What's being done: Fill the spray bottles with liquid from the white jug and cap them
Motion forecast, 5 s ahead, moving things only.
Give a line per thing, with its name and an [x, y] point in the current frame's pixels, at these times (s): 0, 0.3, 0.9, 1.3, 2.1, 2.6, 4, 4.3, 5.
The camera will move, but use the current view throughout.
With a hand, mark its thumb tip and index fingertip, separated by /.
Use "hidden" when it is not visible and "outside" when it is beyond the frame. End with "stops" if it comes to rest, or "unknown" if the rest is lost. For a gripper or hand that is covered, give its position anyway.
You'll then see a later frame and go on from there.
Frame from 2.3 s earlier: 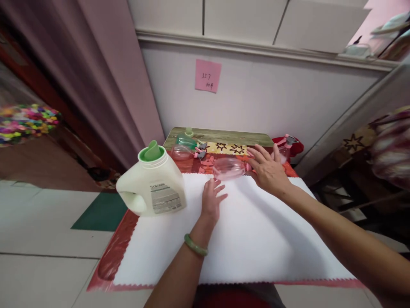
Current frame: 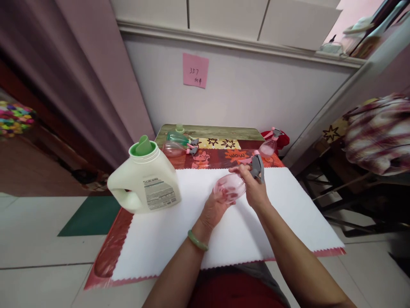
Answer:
clear pink spray bottle body: [230, 187] [232, 188] [232, 192] [224, 179] [228, 166] [226, 173] stops
grey and pink spray head with tube: [256, 166] [257, 166] [291, 151] [273, 164] [257, 176] stops
white jug with green spout: [146, 181] [146, 181] [146, 181] [146, 181] [146, 181] [146, 181] [146, 181] [146, 184] [169, 178]
left hand: [222, 189]/[229, 182] [215, 186]/[232, 182] [214, 182]/[235, 198] [214, 183]/[225, 186] [235, 176]/[218, 165] [235, 181]/[220, 170] [191, 223]/[185, 214] [149, 233]/[144, 231] [141, 206]/[141, 203]
right hand: [239, 166]/[238, 175] [240, 165]/[239, 174] [278, 149]/[269, 162] unknown

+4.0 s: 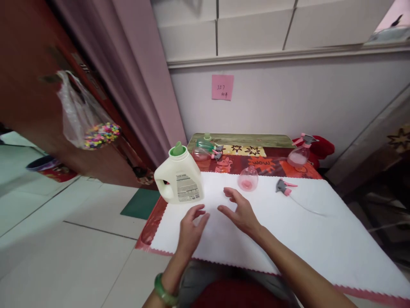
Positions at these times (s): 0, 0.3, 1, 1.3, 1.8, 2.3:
white jug with green spout: [180, 178] [178, 179] [195, 176] [199, 178] [197, 177] [188, 181]
left hand: [209, 215]/[205, 207] [178, 216]/[174, 214] [174, 194]/[174, 193] [172, 190]/[179, 181] [176, 184]/[180, 176] [184, 188]/[177, 180]
right hand: [218, 207]/[223, 189] [177, 182]/[194, 155] [203, 176]/[211, 162] [215, 179]/[217, 169] [221, 177]/[217, 168] [227, 176]/[216, 171]

